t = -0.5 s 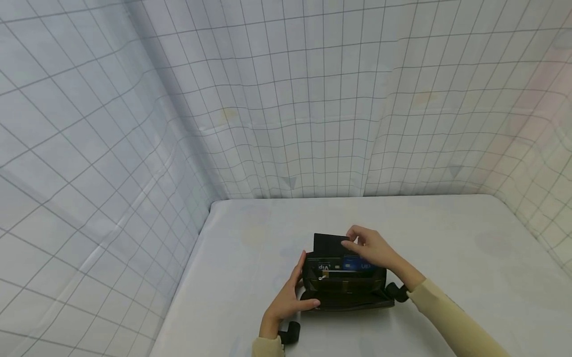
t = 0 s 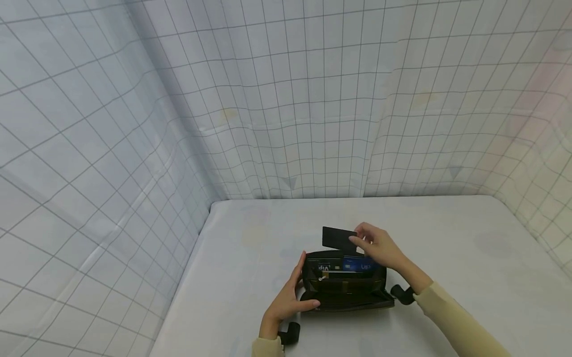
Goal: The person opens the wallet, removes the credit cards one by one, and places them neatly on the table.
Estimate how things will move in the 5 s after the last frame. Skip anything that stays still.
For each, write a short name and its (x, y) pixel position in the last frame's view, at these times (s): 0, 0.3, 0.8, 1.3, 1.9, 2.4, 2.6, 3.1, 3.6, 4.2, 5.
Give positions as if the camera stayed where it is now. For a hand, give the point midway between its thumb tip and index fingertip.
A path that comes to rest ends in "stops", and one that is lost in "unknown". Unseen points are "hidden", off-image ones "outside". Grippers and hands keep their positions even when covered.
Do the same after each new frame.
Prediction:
plain black card: (340, 239) (350, 235) (367, 236) (384, 242) (398, 251) (403, 254) stops
right hand: (342, 239) (352, 234) (369, 233) (384, 237) (398, 245) (402, 247) (403, 247) (404, 251) (405, 254) (406, 255) (402, 250)

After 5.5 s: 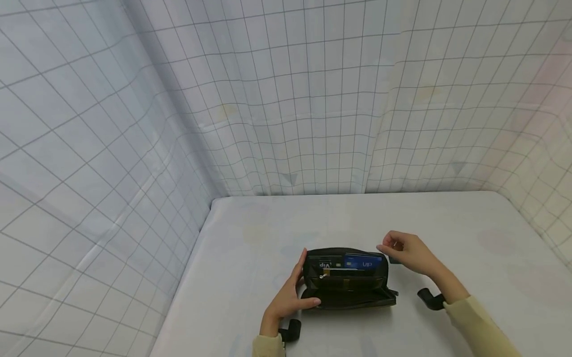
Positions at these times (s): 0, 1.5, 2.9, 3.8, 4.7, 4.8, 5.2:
right hand: (373, 250) (358, 260) (363, 260) (359, 263) stops

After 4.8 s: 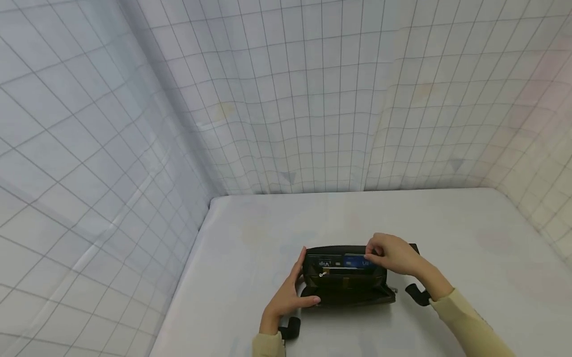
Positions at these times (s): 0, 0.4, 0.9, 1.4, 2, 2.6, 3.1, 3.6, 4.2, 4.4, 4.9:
black VIP card: hidden hidden hidden hidden (361, 256) (362, 255) (362, 252) (363, 248) (368, 242) (370, 240) (379, 236)
right hand: (357, 258) (357, 258) (357, 253) (364, 258) (367, 255) (369, 254) (367, 252) (368, 249) (372, 239) (374, 236) (382, 231)

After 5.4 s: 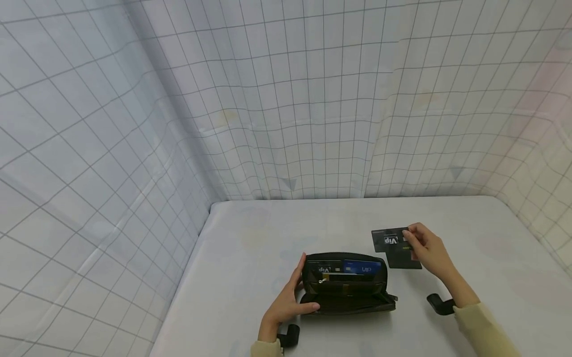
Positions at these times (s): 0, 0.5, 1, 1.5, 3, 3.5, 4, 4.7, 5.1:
black VIP card: (391, 240) (410, 243) (426, 248) (436, 254) (437, 262) stops
right hand: (394, 235) (412, 239) (428, 242) (438, 248) (441, 256) (427, 247) (356, 242) (332, 263) (332, 265)

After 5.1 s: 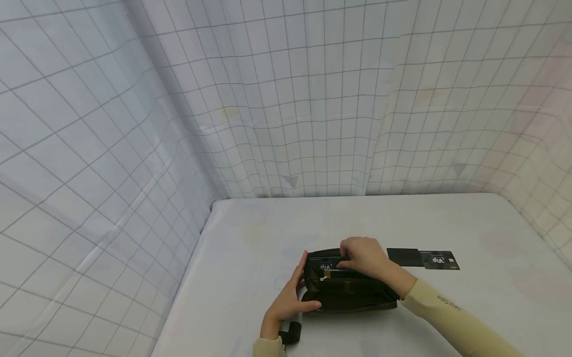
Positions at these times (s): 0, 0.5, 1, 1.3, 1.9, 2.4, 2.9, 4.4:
black VIP card: (327, 266) (327, 267) (327, 265) (328, 262) (329, 259) (329, 257) (330, 255) (334, 247)
right hand: (333, 263) (332, 263) (334, 263) (334, 261) (335, 258) (335, 256) (334, 253) (335, 242)

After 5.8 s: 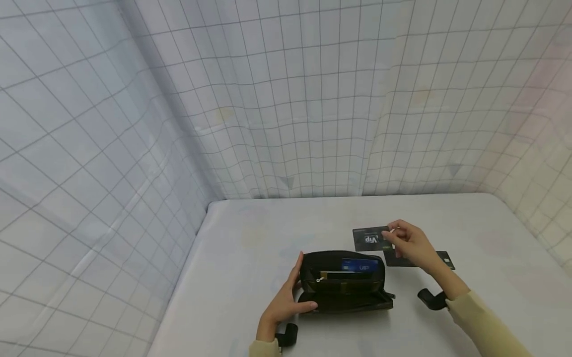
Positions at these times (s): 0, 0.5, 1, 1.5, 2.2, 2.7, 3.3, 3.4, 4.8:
black VIP card: (372, 238) (401, 239) (437, 244) (463, 251) (470, 256) stops
right hand: (375, 233) (403, 233) (441, 238) (466, 244) (475, 250) stops

